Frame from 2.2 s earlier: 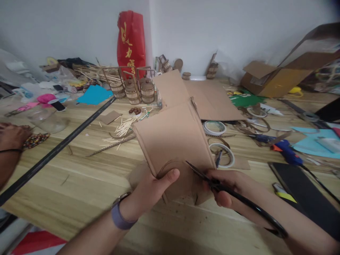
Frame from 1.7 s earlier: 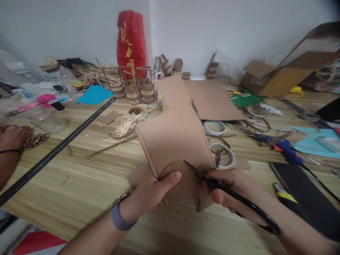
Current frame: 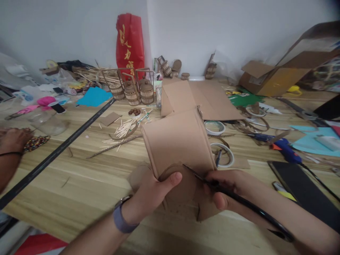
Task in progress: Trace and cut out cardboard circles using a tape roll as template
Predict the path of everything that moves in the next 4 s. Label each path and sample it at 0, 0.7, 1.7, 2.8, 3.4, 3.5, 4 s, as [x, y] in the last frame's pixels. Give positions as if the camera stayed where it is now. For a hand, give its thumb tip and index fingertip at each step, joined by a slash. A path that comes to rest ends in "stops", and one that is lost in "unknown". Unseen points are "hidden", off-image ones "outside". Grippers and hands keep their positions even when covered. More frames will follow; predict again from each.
black scissors: [228, 193] [222, 190] [220, 191] [225, 193] [219, 193] [218, 193] [219, 187]
notched cardboard sheet: [178, 144] [179, 144] [179, 144] [185, 149] [185, 146] [185, 145] [186, 142]
round cardboard cutout: [177, 184] [177, 183] [176, 184] [182, 190] [176, 188] [176, 187] [176, 179]
left hand: [183, 171]/[181, 165] [184, 172]/[183, 164] [183, 174]/[182, 163] [189, 179]/[192, 167] [182, 177]/[182, 163] [182, 176]/[181, 164] [181, 170]/[182, 160]
right hand: [212, 201]/[213, 201] [198, 193]/[212, 198] [205, 199]/[209, 200] [204, 204]/[205, 203] [199, 196]/[212, 204] [199, 195]/[211, 203] [206, 191]/[202, 194]

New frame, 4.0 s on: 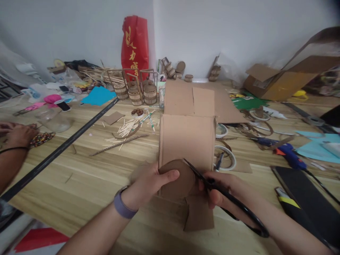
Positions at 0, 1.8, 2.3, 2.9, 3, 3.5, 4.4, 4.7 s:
black scissors: [220, 190] [221, 190] [220, 193] [216, 195] [214, 194] [217, 191] stops
notched cardboard sheet: [189, 143] [189, 147] [190, 149] [188, 154] [186, 152] [185, 153] [177, 156] [177, 156]
round cardboard cutout: [177, 180] [178, 184] [174, 186] [171, 187] [172, 185] [176, 188] stops
left hand: [183, 171]/[183, 161] [178, 164]/[181, 162] [174, 165]/[174, 157] [177, 167]/[177, 164] [176, 166]/[177, 163] [181, 168]/[182, 177] [182, 173]/[175, 184] [180, 172]/[179, 177]
right hand: [207, 192]/[202, 196] [198, 185]/[212, 199] [197, 189]/[213, 201] [190, 191]/[208, 202] [190, 189]/[206, 199] [200, 188]/[202, 199] [203, 187]/[206, 199] unknown

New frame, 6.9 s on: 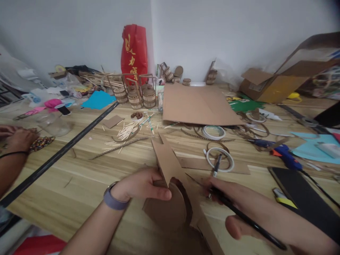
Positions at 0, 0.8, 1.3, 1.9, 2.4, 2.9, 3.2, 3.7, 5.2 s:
black scissors: [227, 203] [220, 202] [279, 136] [297, 130] [213, 191] [214, 201] [227, 181] [209, 197] [211, 216]
notched cardboard sheet: hidden [195, 167] [268, 128] [272, 135] stops
round cardboard cutout: hidden [181, 233] [188, 224] [185, 203] [182, 178] [192, 201] [190, 185] [185, 188] [177, 184]
right hand: [212, 215]/[203, 201] [200, 195]/[202, 187] [264, 129]/[272, 130] [281, 124]/[289, 122] [196, 181]/[199, 170] [192, 201]/[191, 187] [216, 174]/[207, 167] [193, 190]/[195, 180] [214, 242]/[187, 193]

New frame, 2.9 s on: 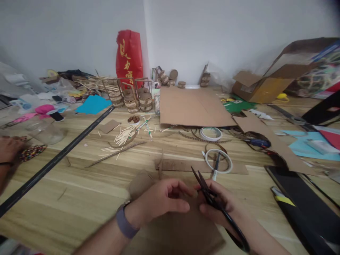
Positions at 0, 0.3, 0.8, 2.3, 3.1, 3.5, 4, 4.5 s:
black scissors: [216, 204] [227, 183] [211, 200] [214, 220] [215, 218] [215, 216] [213, 216] [216, 219]
round cardboard cutout: [193, 205] [191, 189] [186, 193] [178, 189] [179, 191] [179, 191] [178, 192] [180, 196]
left hand: [194, 211]/[189, 199] [193, 201]/[184, 188] [195, 199]/[192, 185] [187, 183]/[189, 182] [187, 185]/[185, 182] [185, 185]/[184, 180] [190, 185]/[191, 178] [191, 190]/[192, 182]
right hand: [194, 206]/[192, 191] [216, 177]/[207, 169] [194, 195]/[195, 183] [219, 250]/[189, 198] [216, 229]/[200, 223] [213, 227]/[193, 217] [207, 230]/[195, 219] [211, 229]/[190, 213]

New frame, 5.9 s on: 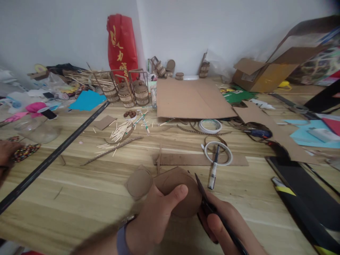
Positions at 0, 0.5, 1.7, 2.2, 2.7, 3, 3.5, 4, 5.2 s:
left hand: [189, 183]/[192, 181] [189, 183]/[192, 182] [190, 184]/[191, 183] [189, 183]/[191, 181] [187, 182]/[189, 177] [190, 185]/[192, 182] [190, 185]/[194, 183] [189, 184]/[194, 181] [188, 183]/[188, 172]
right hand: [210, 223]/[196, 222] [209, 220]/[193, 216] [206, 219]/[195, 218] [206, 218]/[197, 220] [214, 234]/[194, 218] [219, 243]/[189, 212] [214, 239]/[191, 216] [211, 233]/[190, 214] [210, 233]/[193, 221]

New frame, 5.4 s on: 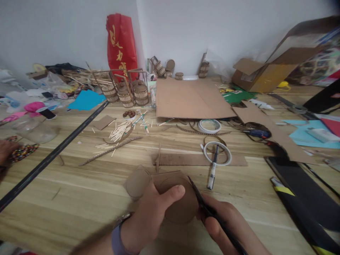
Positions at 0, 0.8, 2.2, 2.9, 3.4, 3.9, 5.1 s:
left hand: [187, 182]/[186, 170] [186, 184]/[187, 177] [187, 187]/[187, 181] [187, 184]/[186, 172] [187, 186]/[187, 171] [188, 184]/[187, 167] [189, 190]/[185, 167]
right hand: [209, 228]/[192, 220] [213, 239]/[195, 222] [214, 237]/[192, 224] [211, 232]/[195, 227] [210, 232]/[195, 226] [207, 229]/[200, 228] [214, 241]/[193, 221]

